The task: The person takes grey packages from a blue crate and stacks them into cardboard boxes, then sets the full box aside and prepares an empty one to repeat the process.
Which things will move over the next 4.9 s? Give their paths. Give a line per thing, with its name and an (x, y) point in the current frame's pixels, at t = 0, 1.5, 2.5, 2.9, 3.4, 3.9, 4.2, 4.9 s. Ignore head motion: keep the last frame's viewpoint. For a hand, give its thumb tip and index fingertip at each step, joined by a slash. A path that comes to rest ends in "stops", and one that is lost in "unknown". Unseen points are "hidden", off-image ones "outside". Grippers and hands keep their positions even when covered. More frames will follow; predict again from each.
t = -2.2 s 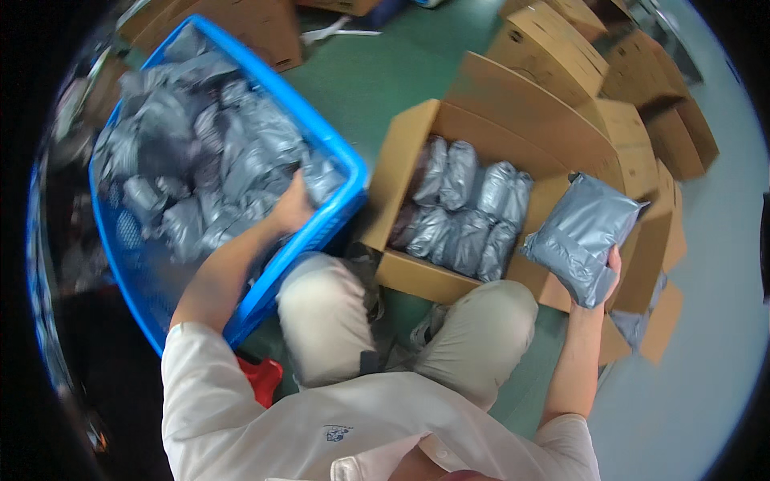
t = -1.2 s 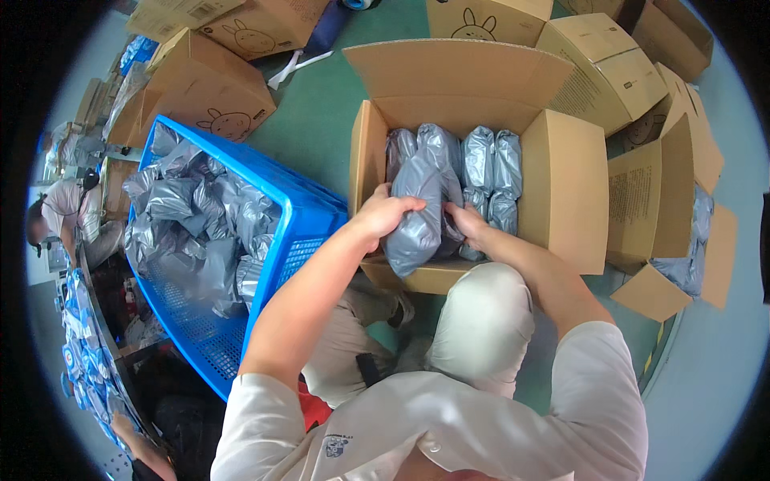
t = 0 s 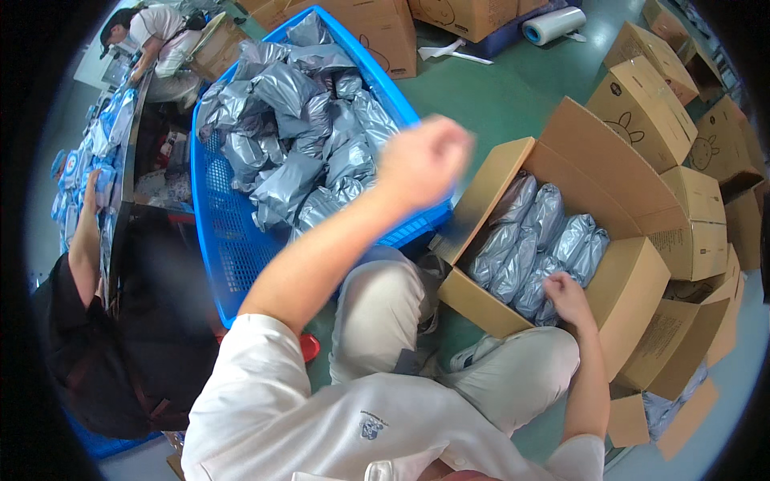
grey package: hidden (611, 303) (612, 251) stops
grey package: hidden (300, 159) (591, 227) stops
grey package: hidden hidden hidden (338, 220) (346, 217) (370, 115) (594, 222) (568, 215)
grey package: hidden hidden hidden hidden hidden hidden (316, 213) (552, 185)
left hand: (467, 148)/(460, 144) (287, 160)/(283, 137) (558, 215)/(555, 196) (347, 231)/(325, 191) (356, 216)/(342, 188) (251, 102)/(309, 98) (301, 232)/(310, 194) (542, 203)/(523, 178)
right hand: (546, 283)/(550, 284) (613, 306)/(616, 299) (582, 275)/(595, 261) (582, 268)/(585, 256) (512, 249)/(516, 231) (398, 187)/(435, 81) (606, 249)/(601, 237) (565, 224)/(580, 227)

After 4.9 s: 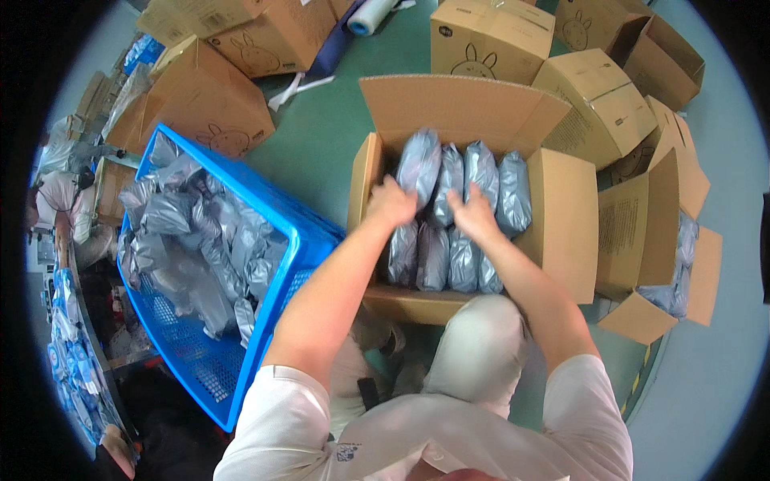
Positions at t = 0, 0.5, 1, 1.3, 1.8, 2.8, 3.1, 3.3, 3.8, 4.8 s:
grey package: (419, 166) (413, 180) stops
grey package: (249, 207) (249, 207) (273, 195) (249, 217) (322, 181) (523, 263) (511, 257) (504, 260) (505, 249) hidden
grey package: hidden hidden hidden (262, 287) (262, 287) (446, 260) (477, 240) (471, 242) (472, 241) (469, 271)
left hand: (416, 188)/(392, 176) (282, 193)/(284, 182) (288, 201)/(259, 214) (241, 233)/(247, 220) (248, 284)/(234, 287) (467, 249)/(439, 229) (487, 270)/(463, 234) (478, 274)/(460, 236) (480, 280)/(466, 242) (226, 229)/(229, 226)
right hand: (450, 193)/(474, 185) (461, 228)/(466, 215) (414, 238)/(415, 226) (324, 246)/(329, 210) (341, 211)/(340, 185) (520, 253)/(544, 256) (499, 273)/(532, 263) (497, 281)/(524, 265) (488, 293)/(502, 278) (364, 271)/(373, 252)

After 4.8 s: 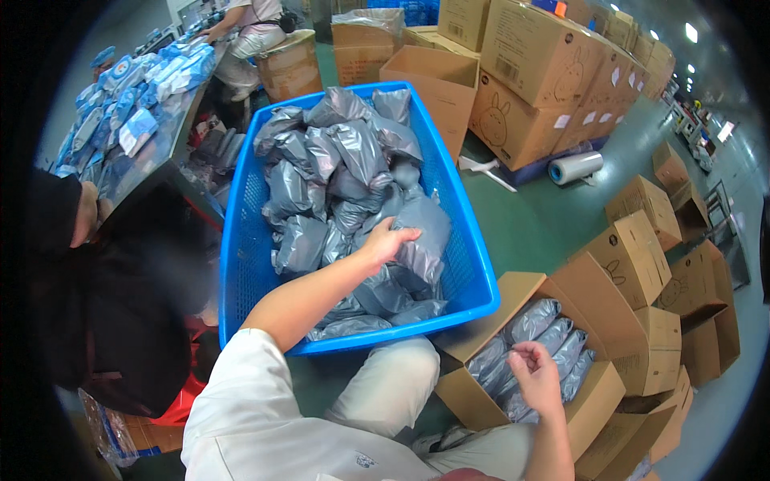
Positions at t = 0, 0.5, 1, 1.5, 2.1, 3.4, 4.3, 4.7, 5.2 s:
grey package: (421, 238) (532, 352) (564, 369) (562, 376) (590, 399) (509, 375) stops
grey package: hidden (383, 301) (387, 294) (396, 280) (559, 350) (491, 355) stops
grey package: hidden hidden hidden hidden hidden (441, 283) (412, 289) (513, 266) (576, 367)
grey package: hidden hidden hidden hidden hidden hidden (379, 246) (390, 256) (401, 266)
left hand: (417, 230)/(400, 222) (458, 253)/(458, 261) (371, 309)/(375, 261) (367, 300)/(377, 285) (537, 375)/(552, 309) (479, 362)/(486, 346) (423, 289)/(404, 268) (461, 210)/(481, 228) (375, 267)/(386, 226)
right hand: (511, 358)/(516, 350) (557, 369)/(539, 339) (592, 374)/(575, 350) (577, 375)/(557, 355) (597, 390)/(585, 381) (521, 369)/(529, 366) (541, 364)/(543, 357) (527, 297)/(549, 247) (593, 384)/(617, 380)

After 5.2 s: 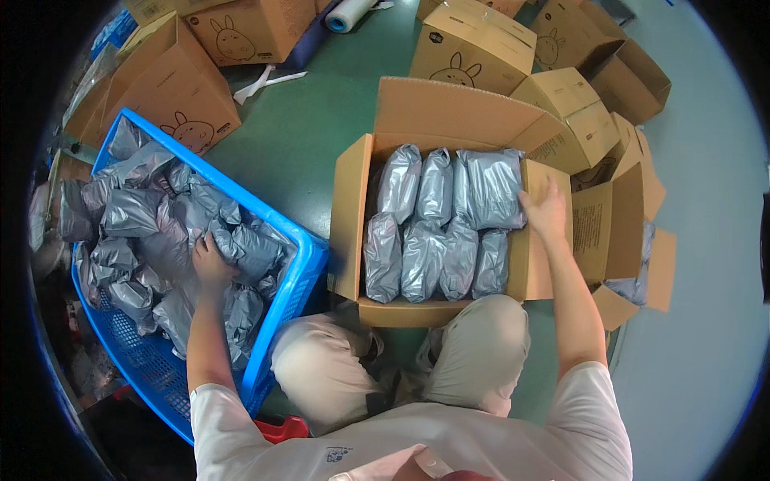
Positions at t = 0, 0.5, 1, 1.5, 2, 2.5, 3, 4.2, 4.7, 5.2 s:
grey package: (247, 250) (182, 234) (455, 169) (450, 181) stops
grey package: hidden hidden hidden (140, 163) (140, 163) (140, 163) (153, 171) (400, 160) (395, 180) (395, 180)
left hand: (234, 270)/(207, 233) (179, 233)/(156, 229) (470, 157)/(416, 122) (410, 165)/(394, 155) (141, 203)/(146, 227) (150, 195)/(149, 210) (169, 209)/(148, 175) (420, 198)/(411, 160) (358, 202)/(357, 176) (248, 311)/(219, 308)
right hand: (523, 196)/(549, 175) (475, 206)/(500, 171) (472, 203)/(499, 169) (486, 203)/(510, 173) (484, 203)/(507, 171) (481, 204)/(505, 173) (484, 206)/(508, 174) (474, 205)/(501, 172) (497, 223)/(512, 200) (524, 250)/(528, 241)

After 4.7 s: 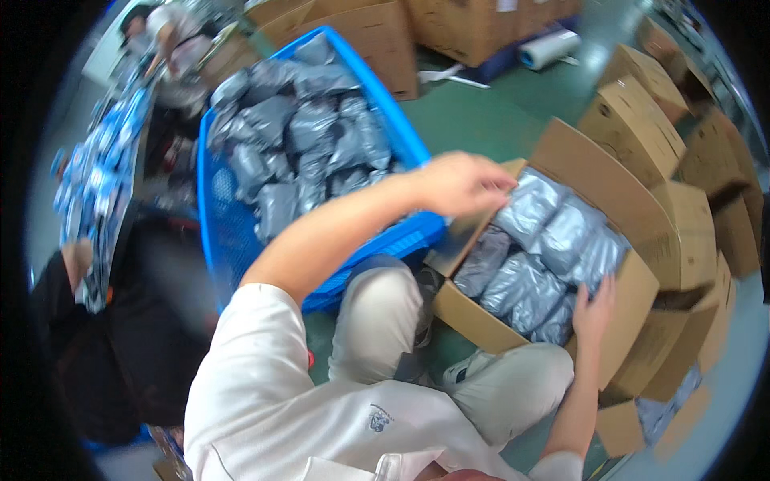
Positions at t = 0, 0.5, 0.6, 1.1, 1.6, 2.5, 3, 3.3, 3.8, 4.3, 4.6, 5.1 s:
grey package: (325, 249) (325, 249) (325, 245) (298, 185) (594, 301) (558, 317) (578, 320) stops
grey package: hidden (364, 145) (364, 145) (364, 145) (370, 154) (382, 171) (349, 150) (529, 275) (515, 293) (525, 293) stops
grey package: hidden (368, 204) (368, 204) (368, 204) (368, 204) (368, 204) (368, 204) (368, 204) (368, 204) (386, 203) (333, 168) (493, 264)
left hand: (495, 200)/(502, 183) (340, 246)/(316, 230) (346, 257)/(321, 242) (278, 194)/(280, 181) (567, 317)/(546, 291) (383, 170)/(360, 178) (317, 185)/(318, 170) (495, 300)/(485, 269) (340, 174)/(336, 177) (368, 216)/(371, 179) (328, 166)/(311, 142) (497, 255)/(486, 209)
right hand: (584, 290)/(606, 276) (594, 326)/(600, 320) (589, 317)/(595, 311) (529, 300)/(545, 273) (611, 318)/(610, 303) (582, 305)/(592, 299) (611, 314)/(618, 308) (573, 272)/(585, 254) (527, 307)/(539, 268) (526, 305)/(540, 268) (520, 301)/(536, 266) (551, 302)/(567, 281)

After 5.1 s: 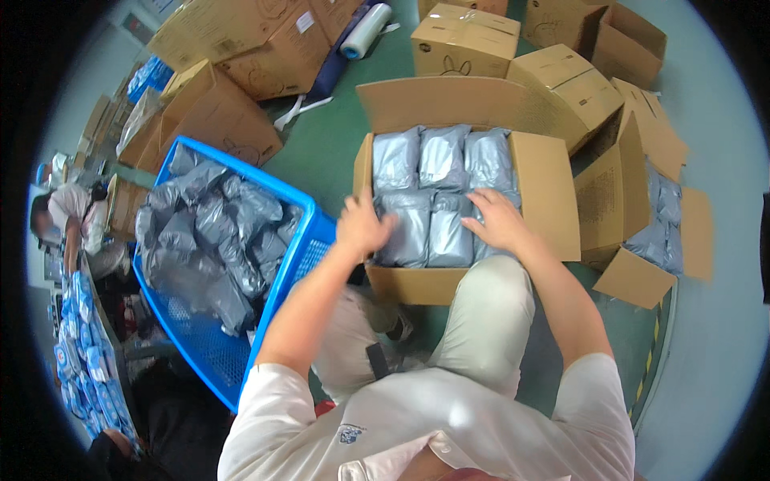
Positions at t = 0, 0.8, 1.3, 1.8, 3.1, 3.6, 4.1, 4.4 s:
cardboard box: (448, 195) (448, 195) (408, 146) (353, 80) stops
cardboard box: hidden hidden hidden (615, 461) hidden (546, 123) (472, 177) (452, 168)
grey package: (403, 228) (309, 85) stops
left hand: (389, 217)/(359, 189) (399, 247)/(377, 267) (364, 181)/(343, 203) (414, 181)/(406, 178) (433, 232)/(423, 214) (343, 166)/(348, 161) (378, 199)/(367, 185) (378, 219)/(364, 209)
right hand: (466, 223)/(469, 197) (495, 256)/(509, 245) (447, 187)/(462, 180) (454, 239)/(460, 233) unknown

